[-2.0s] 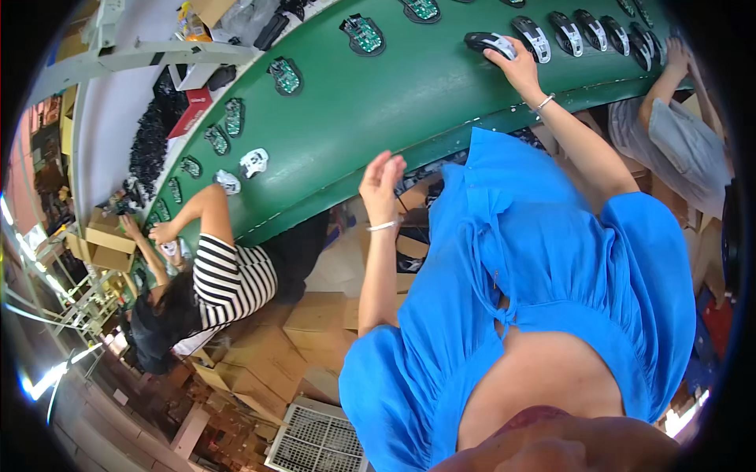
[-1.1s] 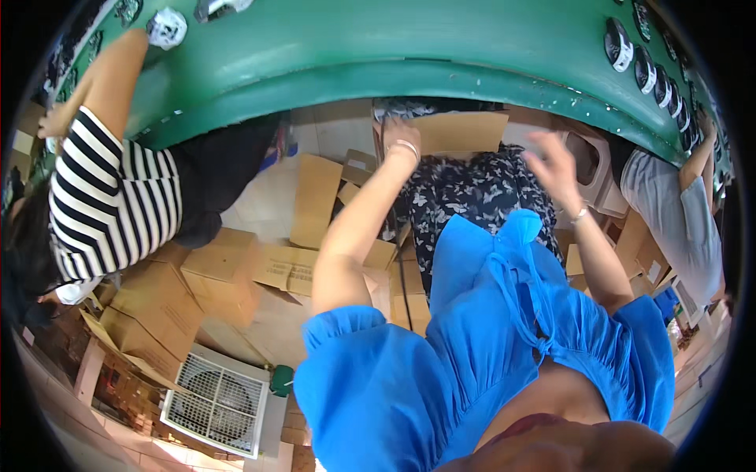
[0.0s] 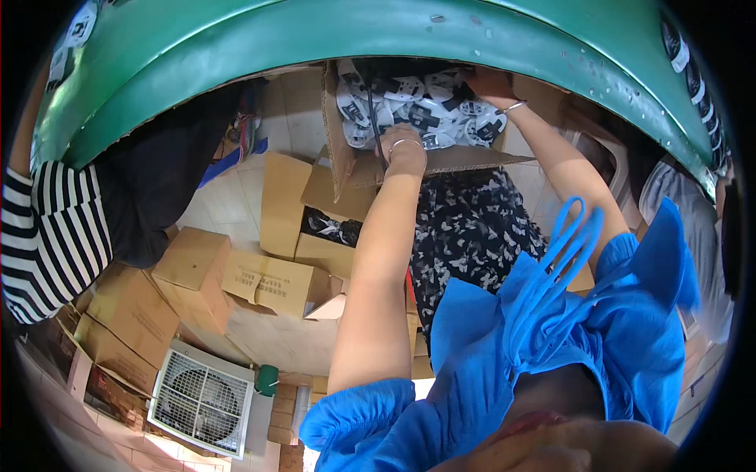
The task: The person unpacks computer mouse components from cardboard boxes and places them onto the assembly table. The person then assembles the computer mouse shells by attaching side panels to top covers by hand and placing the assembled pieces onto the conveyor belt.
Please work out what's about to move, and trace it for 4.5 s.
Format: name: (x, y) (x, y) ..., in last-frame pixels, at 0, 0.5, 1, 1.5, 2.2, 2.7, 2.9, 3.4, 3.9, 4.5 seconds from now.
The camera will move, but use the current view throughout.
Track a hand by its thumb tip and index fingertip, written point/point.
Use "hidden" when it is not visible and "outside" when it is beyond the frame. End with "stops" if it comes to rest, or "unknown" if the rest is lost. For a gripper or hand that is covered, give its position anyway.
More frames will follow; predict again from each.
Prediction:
bunch of white mouse top covers: hidden (462, 126) (451, 133) (445, 151) (443, 167) (441, 171) (448, 166) (468, 158) (659, 31) hidden
left hand: (410, 143)/(395, 131) (431, 144)/(393, 134) (406, 110)/(398, 123) (410, 107)/(396, 110) (409, 106)/(424, 102) (409, 105)/(417, 101) (416, 107)/(430, 105) (420, 169)/(444, 161) unknown
right hand: (463, 68)/(469, 63) (490, 122)/(507, 113) (489, 122)/(491, 123) (476, 116)/(480, 116) (459, 123)/(466, 114) (475, 119)/(474, 110) (470, 120)/(465, 105) (528, 190)/(502, 139) unknown

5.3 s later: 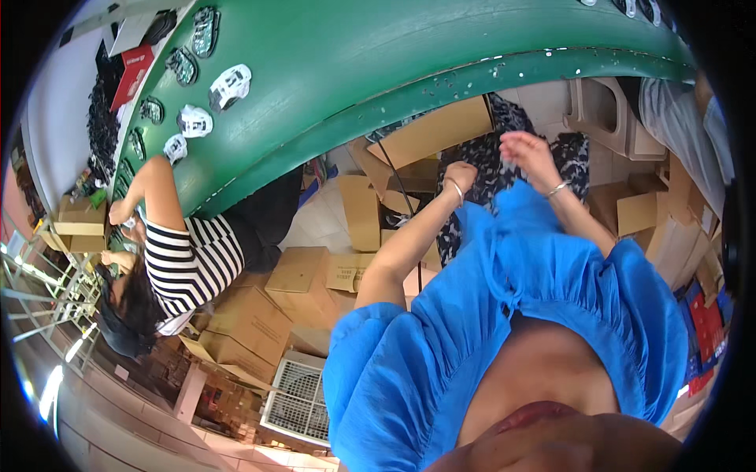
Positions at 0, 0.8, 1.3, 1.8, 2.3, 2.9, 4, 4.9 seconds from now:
bunch of white mouse top covers: hidden hidden hidden hidden (428, 170) (419, 170) (430, 171) (476, 89)
left hand: (473, 170)/(474, 171) (410, 145)/(396, 159) (404, 126)/(377, 140) (409, 138)/(376, 149) (410, 143)/(375, 145) (402, 142)/(374, 141) (424, 173)/(389, 165) (465, 151)/(361, 94)
right hand: (510, 141)/(502, 138) (466, 101)/(472, 95) (452, 115)/(461, 108) (444, 120)/(448, 114) (428, 129)/(435, 122) (431, 134)/(428, 128) (446, 159)/(445, 138) (554, 161)/(551, 80)

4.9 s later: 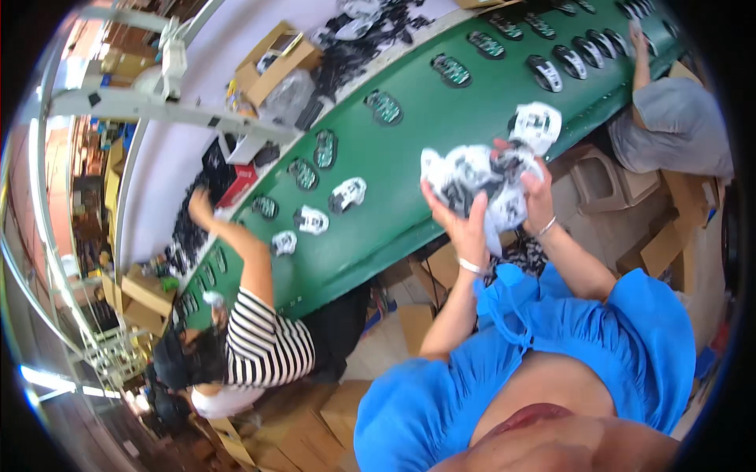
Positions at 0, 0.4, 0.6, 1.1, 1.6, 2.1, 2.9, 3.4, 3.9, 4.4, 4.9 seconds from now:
bunch of white mouse top covers: (487, 175) (407, 48) (362, 18) (344, 41) stops
white mouse top cover: hidden hidden hidden hidden hidden hidden (436, 178) (415, 173) (435, 132) (442, 125) (450, 109)
black mouse side panel: hidden hidden hidden hidden hidden (417, 50) (480, 124) (472, 135) (484, 108) (495, 70) (474, 83)
white mouse top cover: hidden hidden hidden hidden hidden (385, 149) (366, 155) stops
white mouse top cover: hidden hidden hidden hidden hidden (370, 152) (357, 184) stops
left hand: (484, 193)/(425, 180) (405, 51)/(349, 57) (359, 18)/(316, 28) (308, 31)/(283, 16) (295, 30)/(288, 16) (356, 164)/(327, 157) (440, 200)/(413, 176) (430, 184)/(407, 172) (424, 142)/(437, 121) (413, 132)/(445, 109) (431, 104)/(446, 87)
right hand: (524, 172)/(511, 140) (431, 22)/(420, 18) outside (352, 3)/outside (393, 7)/(398, 1) (422, 59)/(410, 46) (476, 114)/(484, 123) (467, 130)/(475, 129) (488, 101)/(482, 104) (503, 75)/(499, 62) (480, 75)/(468, 65)

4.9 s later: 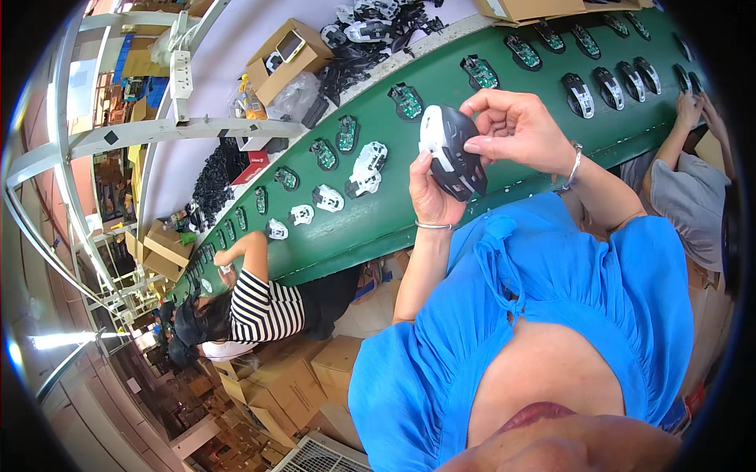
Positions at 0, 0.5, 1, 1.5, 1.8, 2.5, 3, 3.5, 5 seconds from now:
white mouse top cover: (444, 153) (435, 153) (427, 142) (400, 140) (400, 136) (423, 127) (443, 134) (511, 96) (516, 92)
black mouse side panel: (464, 147) (450, 150) (441, 140) (415, 141) (414, 143) (434, 141) (451, 144) (506, 101) (506, 96)
white mouse top cover: (372, 158) (372, 158) (372, 158) (372, 158) (372, 158) (372, 158) (372, 158) (372, 158) (366, 132)
left hand: (423, 150)/(447, 124) (426, 150)/(452, 132) (429, 148)/(444, 126) (430, 161)/(426, 122) (459, 176)/(415, 128) (449, 192)/(436, 152) (457, 186)/(444, 155) (431, 176)/(416, 156) (342, 134)/(367, 115)
right hand: (472, 141)/(464, 123) (459, 139)/(479, 136) (456, 126)/(474, 128) (446, 143)/(467, 140) (443, 152)/(450, 132) (453, 134)/(436, 112) (468, 163)/(454, 138) (517, 110)/(536, 99) (404, 94)/(394, 89)

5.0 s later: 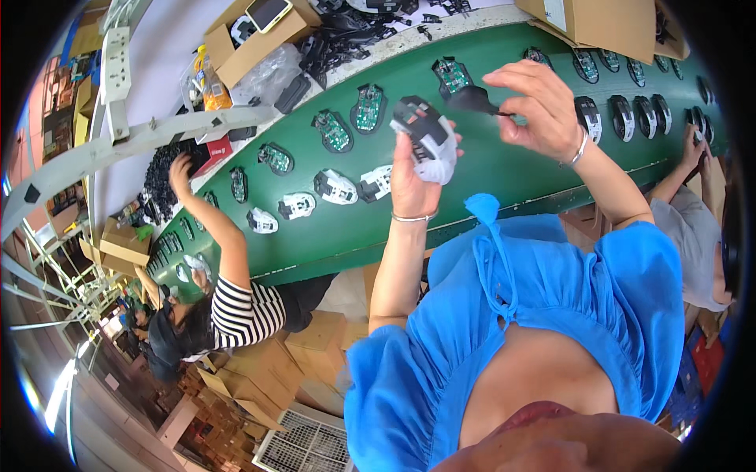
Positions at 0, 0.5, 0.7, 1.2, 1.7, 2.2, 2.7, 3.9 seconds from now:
white mouse top cover: (425, 138) (427, 154) (415, 163) (444, 184) (463, 170) (450, 151) (460, 147) (472, 167)
black mouse side panel: (475, 101) (494, 141) (494, 158) (474, 159) (484, 147) (467, 154) (473, 156) (482, 176)
left hand: (389, 135)/(424, 111) (430, 150)/(406, 128) (465, 171)/(382, 153) (446, 236)/(405, 188) (469, 210)/(436, 128) (478, 192)/(423, 115) (483, 187)/(449, 124) (470, 215)/(460, 163)
right hand: (502, 107)/(504, 103) (508, 151)/(508, 144) (502, 157)/(494, 129) (478, 158)/(465, 143) (483, 133)/(483, 129) (463, 155)/(480, 144) (472, 162)/(484, 150) (490, 193)/(469, 158)

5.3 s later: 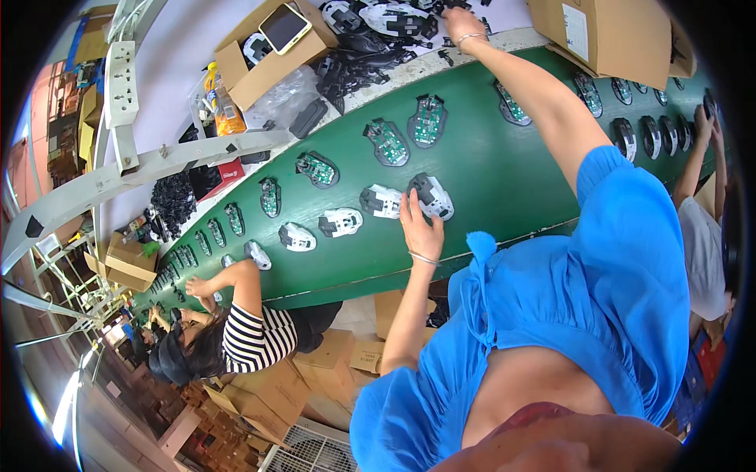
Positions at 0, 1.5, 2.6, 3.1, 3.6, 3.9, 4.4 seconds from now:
white mouse top cover: (431, 196) (474, 283) (465, 220) (461, 212) (462, 217) (478, 244) (475, 229)
black mouse side panel: (449, 9) (510, 200) (486, 242) (479, 217) (480, 230) (490, 266) (486, 244)
left hand: (434, 214)/(412, 191) (472, 272)/(485, 251) (477, 233)/(478, 206) (493, 251)/(467, 202) (486, 256)/(457, 202) (488, 283)/(467, 226) (480, 269)/(459, 217)
right hand: (444, 18)/(448, 18) (521, 170)/(514, 179) (472, 219)/(476, 195) (486, 226)/(504, 222) (487, 255)/(492, 225) (502, 281)/(468, 218) (498, 244)/(474, 213)

